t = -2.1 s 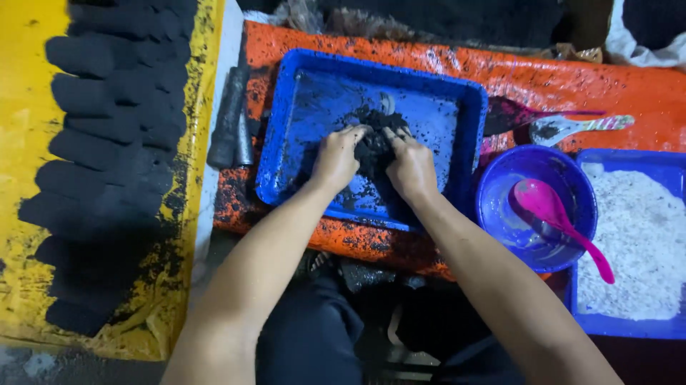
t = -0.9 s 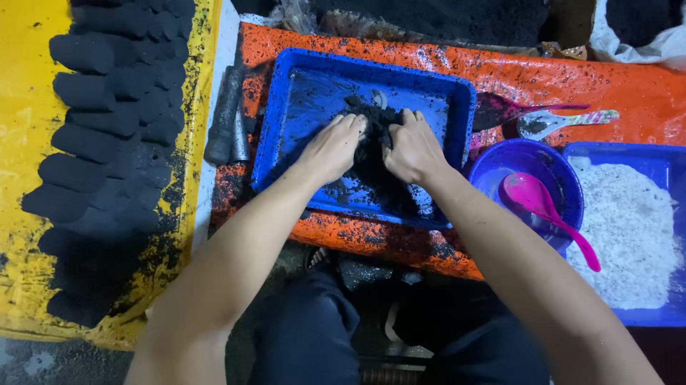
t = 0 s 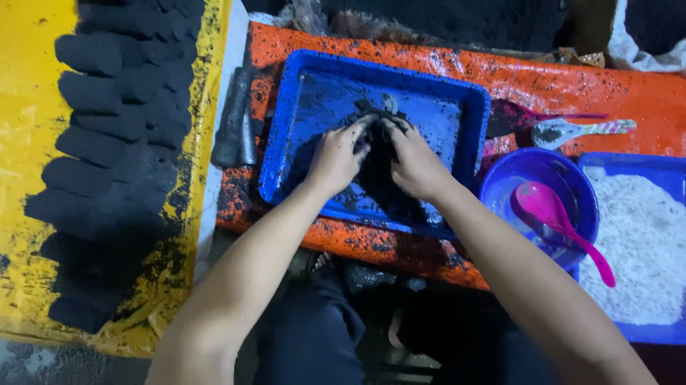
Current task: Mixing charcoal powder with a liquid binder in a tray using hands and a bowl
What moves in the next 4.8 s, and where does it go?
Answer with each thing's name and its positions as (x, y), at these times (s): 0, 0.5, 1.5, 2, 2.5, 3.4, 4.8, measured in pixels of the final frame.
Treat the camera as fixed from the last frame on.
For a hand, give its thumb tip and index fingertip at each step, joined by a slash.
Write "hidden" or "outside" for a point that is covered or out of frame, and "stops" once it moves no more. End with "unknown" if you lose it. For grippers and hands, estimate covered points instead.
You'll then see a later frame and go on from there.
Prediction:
damp black charcoal mixture: (376, 144) (372, 137) (376, 148) (372, 154) (373, 143) (391, 140) (373, 140)
left hand: (368, 146)/(375, 117) (376, 139)/(359, 115) (351, 133)/(340, 126) (374, 188)/(368, 130) (351, 156)/(366, 130) (400, 128)/(398, 128) (355, 144)/(356, 135)
right hand: (401, 162)/(382, 119) (379, 129)/(366, 106) (397, 156)/(412, 139) (366, 175)/(378, 124) (391, 157)/(381, 119) (395, 132)/(393, 132) (383, 152)/(397, 141)

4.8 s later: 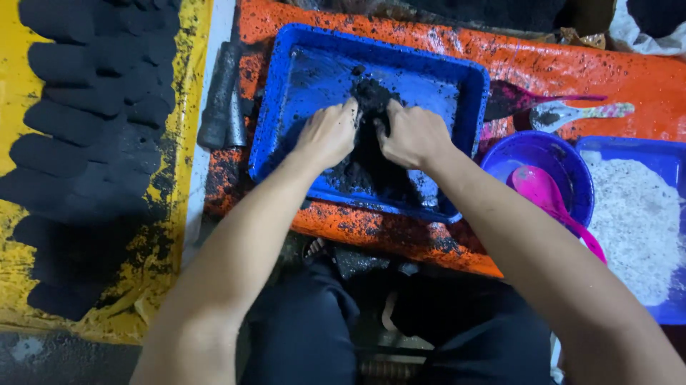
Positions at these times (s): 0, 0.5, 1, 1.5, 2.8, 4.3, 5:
damp black charcoal mixture: (369, 120) (369, 122) (367, 123) (367, 139) (371, 133) (379, 112) (373, 117)
left hand: (349, 124)/(351, 115) (348, 125)/(350, 115) (343, 140)/(356, 104) (382, 182)/(346, 103) (352, 133)/(370, 108) (376, 91)/(362, 107) (354, 113)/(357, 93)
right hand: (379, 131)/(393, 122) (385, 144)/(387, 129) (389, 151)/(376, 112) (354, 94)/(352, 64) (360, 160)/(373, 111) (379, 127)/(393, 119) (380, 131)/(390, 119)

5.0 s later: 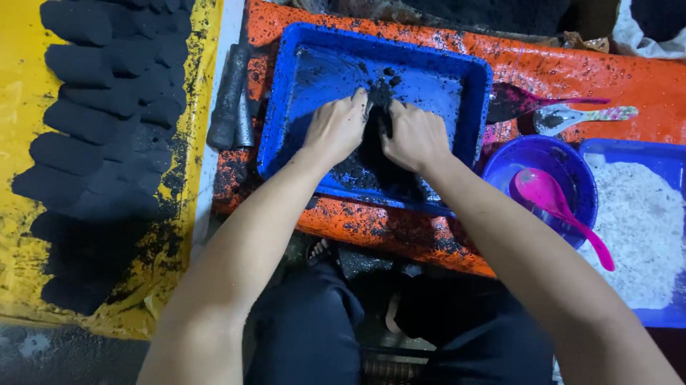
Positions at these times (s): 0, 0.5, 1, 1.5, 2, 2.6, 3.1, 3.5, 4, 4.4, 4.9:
damp black charcoal mixture: (377, 118) (378, 120) (376, 120) (374, 122) (375, 125) (373, 121) (370, 135) (372, 124) (377, 108) (379, 120) (379, 121)
left hand: (359, 114)/(363, 95) (363, 118)/(366, 108) (360, 115)/(367, 102) (356, 120)/(362, 98) (361, 111)/(372, 107) (385, 149)/(356, 78) (370, 160)/(362, 106) (353, 122)/(365, 101) (356, 105)/(362, 78) (357, 120)/(357, 121) (355, 125)/(360, 109)
right hand: (384, 132)/(395, 120) (385, 135)/(396, 130) (394, 131)/(389, 104) (392, 134)/(392, 117) (393, 126)/(381, 107) (388, 122)/(388, 85) (374, 178)/(369, 111) (377, 131)/(369, 99) (400, 116)/(392, 75) (395, 127)/(400, 131) (407, 137)/(404, 124)

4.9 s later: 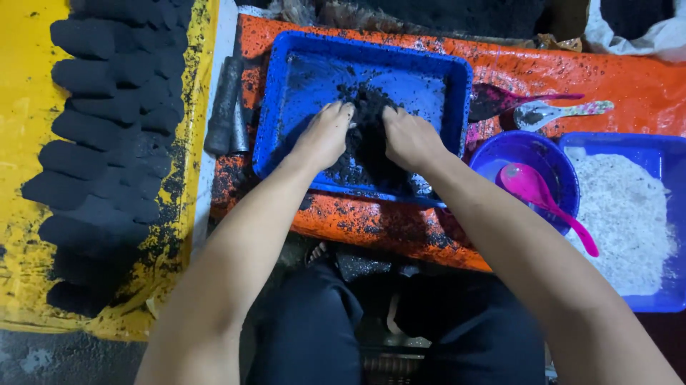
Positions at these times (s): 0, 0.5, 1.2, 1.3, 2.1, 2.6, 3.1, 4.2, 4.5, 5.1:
damp black charcoal mixture: (368, 123) (365, 125) (366, 124) (364, 124) (370, 119) (362, 129) (361, 126) (375, 111) stops
left hand: (345, 128)/(348, 112) (349, 121)/(349, 112) (348, 110)/(363, 106) (344, 115)/(361, 103) (372, 109)/(338, 84) (374, 158)/(361, 102) (345, 139)/(356, 107) (374, 87)/(374, 103) (368, 81)/(364, 100) (367, 90)/(362, 82)
right hand: (394, 137)/(391, 125) (374, 136)/(381, 116) (389, 133)/(391, 107) (388, 133)/(383, 101) (377, 119)/(399, 91) (369, 141)/(369, 102) (374, 138)/(371, 99) (384, 91)/(377, 113) (389, 95)/(385, 120) (382, 99)/(382, 101)

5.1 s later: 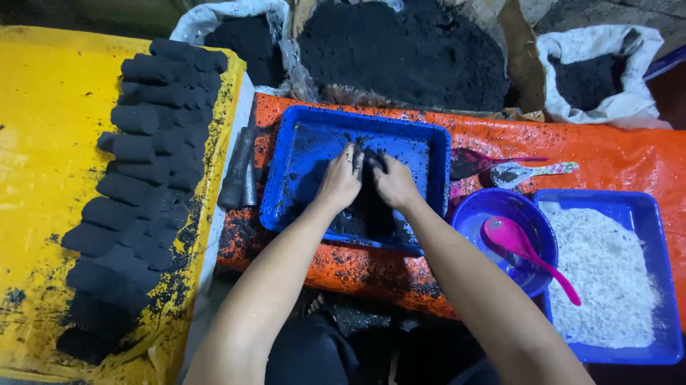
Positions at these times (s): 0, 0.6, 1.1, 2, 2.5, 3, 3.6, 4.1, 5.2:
damp black charcoal mixture: (369, 171) (362, 178) (350, 190) (355, 181) (351, 186) (365, 178) (362, 185) (360, 181) (360, 177)
left hand: (359, 157)/(356, 150) (355, 167)/(365, 161) (359, 222)/(332, 161) (347, 183)/(349, 177) (349, 218)/(341, 162) (356, 174)/(319, 158) (360, 200)/(359, 168) (343, 179)/(355, 166) (345, 192)/(353, 158)
right hand: (373, 164)/(374, 165) (365, 172)/(367, 167) (340, 163)/(340, 150) (365, 194)/(357, 167) (357, 211)/(355, 170) (382, 172)/(407, 150) (361, 196)/(359, 168) (378, 178)/(365, 155) (378, 194)/(365, 159)

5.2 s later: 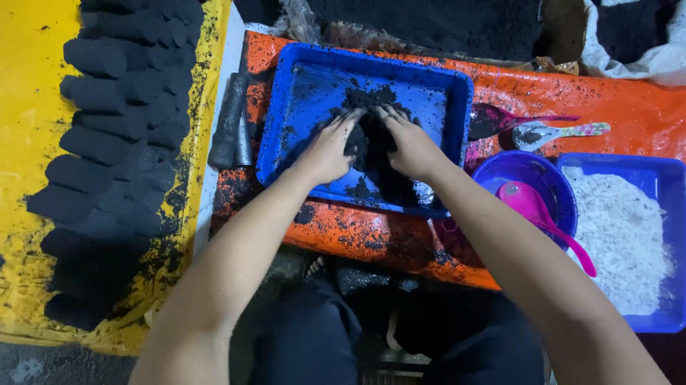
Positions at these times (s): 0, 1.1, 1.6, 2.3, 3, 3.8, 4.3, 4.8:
damp black charcoal mixture: (371, 134) (365, 144) (369, 137) (370, 135) (366, 154) (375, 134) stops
left hand: (354, 151)/(364, 111) (353, 143)/(359, 132) (373, 185)/(347, 115) (365, 121)/(343, 85) (357, 171)/(363, 131) (353, 133)/(352, 110) (368, 139)/(360, 133) (363, 125)/(360, 113)
right hand: (390, 153)/(376, 113) (366, 163)/(377, 123) (387, 143)/(382, 113) (401, 129)/(418, 123) (367, 179)/(372, 131) (390, 123)/(399, 105) (385, 148)/(390, 138) (386, 150)/(380, 129)

